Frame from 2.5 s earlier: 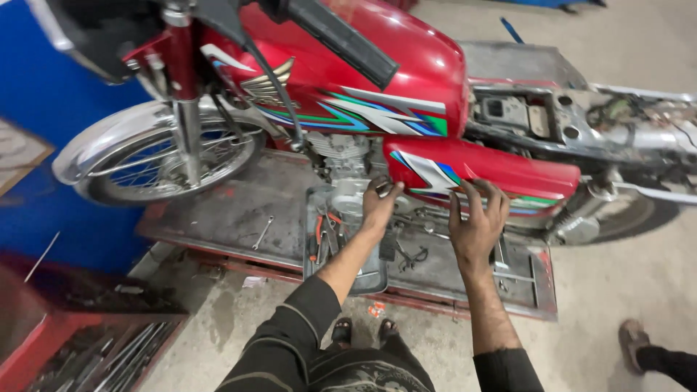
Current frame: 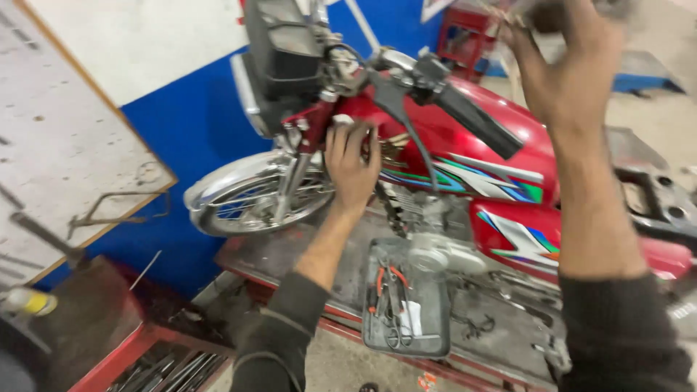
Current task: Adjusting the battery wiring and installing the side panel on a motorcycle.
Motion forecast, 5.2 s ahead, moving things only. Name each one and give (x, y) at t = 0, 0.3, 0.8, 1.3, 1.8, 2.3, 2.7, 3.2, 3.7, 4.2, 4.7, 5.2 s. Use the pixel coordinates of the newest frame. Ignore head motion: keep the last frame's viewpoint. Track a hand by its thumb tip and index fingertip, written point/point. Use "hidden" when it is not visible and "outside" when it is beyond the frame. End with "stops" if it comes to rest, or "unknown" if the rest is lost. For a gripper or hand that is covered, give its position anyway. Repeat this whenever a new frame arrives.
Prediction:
small metal key: (501, 14) (575, 229) (528, 291) (522, 286) (518, 277) (520, 275) (520, 278) (517, 280) (522, 276) (522, 274) (526, 277) (524, 282)
left hand: (373, 131)/(374, 127) (467, 231)/(467, 227) (513, 272)/(472, 238) (519, 271)/(474, 241) (516, 273)/(471, 237) (515, 271)/(471, 236) (516, 271)/(470, 236) (517, 271)/(471, 235) (516, 270)/(471, 238) (514, 267)/(473, 239) (517, 270)/(472, 241) (506, 266)/(473, 244)
right hand: (522, 43)/(552, 50) (565, 226)/(569, 231) (523, 290)/(523, 297) (520, 289)/(516, 295) (513, 280)/(506, 284) (518, 278)/(509, 283) (518, 278)/(504, 280) (517, 279)/(502, 286) (518, 279)/(508, 288) (519, 277)/(509, 288) (519, 283)/(522, 291) (518, 292)/(518, 300)

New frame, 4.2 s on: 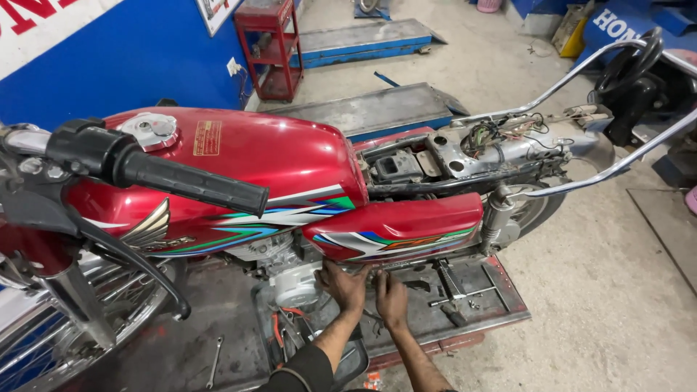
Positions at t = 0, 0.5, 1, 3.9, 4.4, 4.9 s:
small metal key: (380, 269) (384, 271) (384, 277) outside outside outside
left hand: (373, 263)/(328, 253) (376, 264)/(329, 256) (367, 265)/(331, 258) outside outside outside
right hand: (380, 271)/(378, 284) (382, 278)/(388, 282) (383, 288)/(388, 293) outside outside outside

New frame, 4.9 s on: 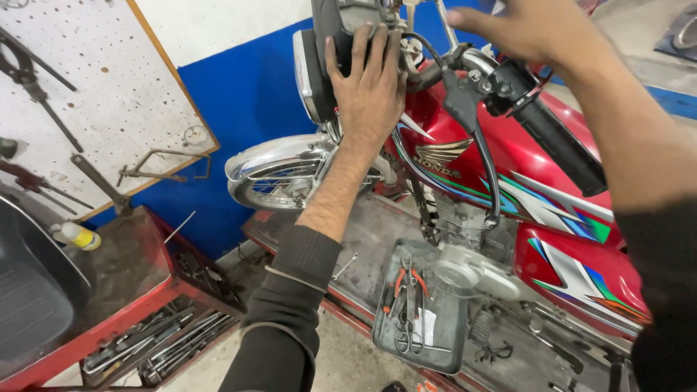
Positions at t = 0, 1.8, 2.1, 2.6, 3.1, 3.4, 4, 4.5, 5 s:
left hand: (400, 69)/(395, 32) (393, 42)/(413, 13) (463, 184)/(463, 176) (618, 253)/(626, 245) outside outside outside outside outside
right hand: (469, 29)/(483, 15) (525, 150)/(561, 112) (580, 177)/(597, 148) outside outside outside outside outside outside

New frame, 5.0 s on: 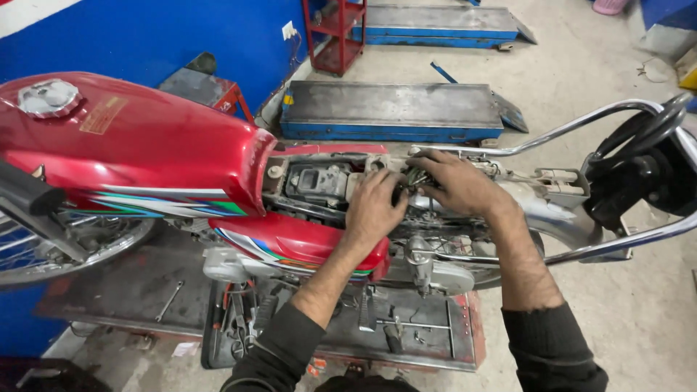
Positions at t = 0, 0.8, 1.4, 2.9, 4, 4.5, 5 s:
left hand: (405, 195)/(404, 182) (405, 189)/(407, 183) (416, 190)/(404, 184) (415, 193)/(406, 191) (422, 194)/(407, 192) (417, 198)/(408, 196) (409, 195)/(408, 186)
right hand: (417, 191)/(411, 168) (418, 186)/(410, 170) (420, 186)/(410, 168) (425, 191)/(426, 161) stops

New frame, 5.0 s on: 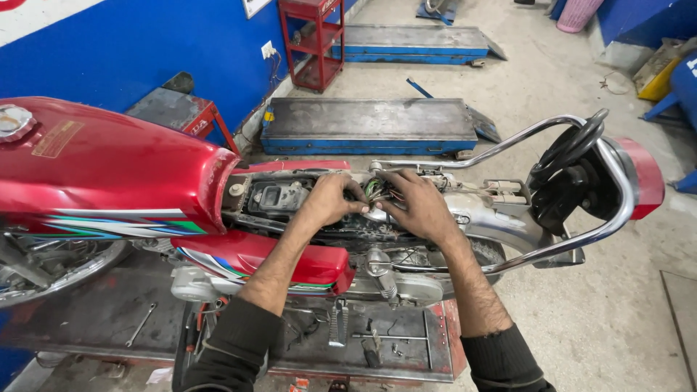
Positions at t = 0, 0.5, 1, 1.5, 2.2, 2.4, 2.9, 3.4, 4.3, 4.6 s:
bundle of multicoloured electrical wires: (376, 189) (376, 189) (374, 192) (376, 189) (382, 191) (382, 187) (389, 186) (401, 185) (394, 182) (400, 183)
left hand: (364, 209)/(364, 200) (368, 209)/(365, 202) (367, 210)/(375, 180) (368, 216)/(376, 179) (424, 223)/(432, 217) (427, 219)/(428, 212) (425, 208)/(425, 199) (407, 191)/(407, 187) (407, 201)/(408, 195) (407, 198)/(408, 192)
right hand: (377, 204)/(377, 174) (379, 207)/(376, 176) (384, 203)/(377, 181) (398, 196)/(394, 169) (473, 225)/(472, 217) (470, 218)/(470, 210) (470, 197)/(470, 189) (441, 207)/(438, 202) (425, 188)/(419, 184) (424, 198)/(418, 193)

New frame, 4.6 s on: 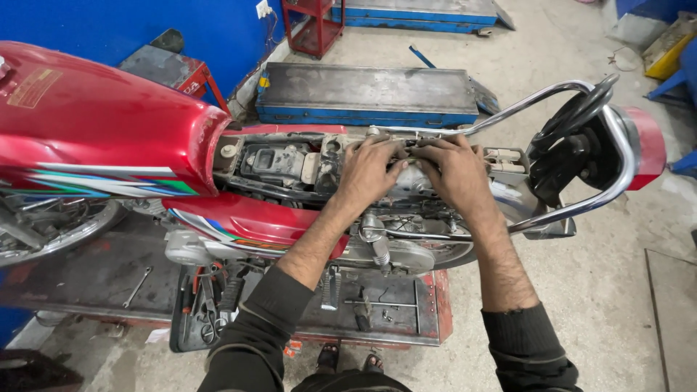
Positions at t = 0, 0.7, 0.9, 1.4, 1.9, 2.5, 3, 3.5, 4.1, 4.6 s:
bundle of multicoloured electrical wires: (396, 149) (396, 153) (396, 152) (397, 152) (399, 154) (366, 150) stops
left hand: (403, 164)/(404, 157) (400, 161)/(402, 152) (400, 162)/(403, 152) (402, 161)/(402, 157) (406, 169)/(407, 151) (384, 157)/(387, 135) (365, 218)/(359, 194) (370, 290)/(373, 266) (333, 315)/(335, 296) (312, 320)/(314, 300)
right hand: (421, 163)/(415, 158) (414, 158)/(413, 152) (414, 158)/(413, 153) (416, 159)/(416, 156) (427, 161)/(416, 151) (393, 178)/(403, 136) (424, 219)/(434, 194) (403, 282)/(407, 262) (373, 264)/(383, 228) (347, 298)/(359, 269)

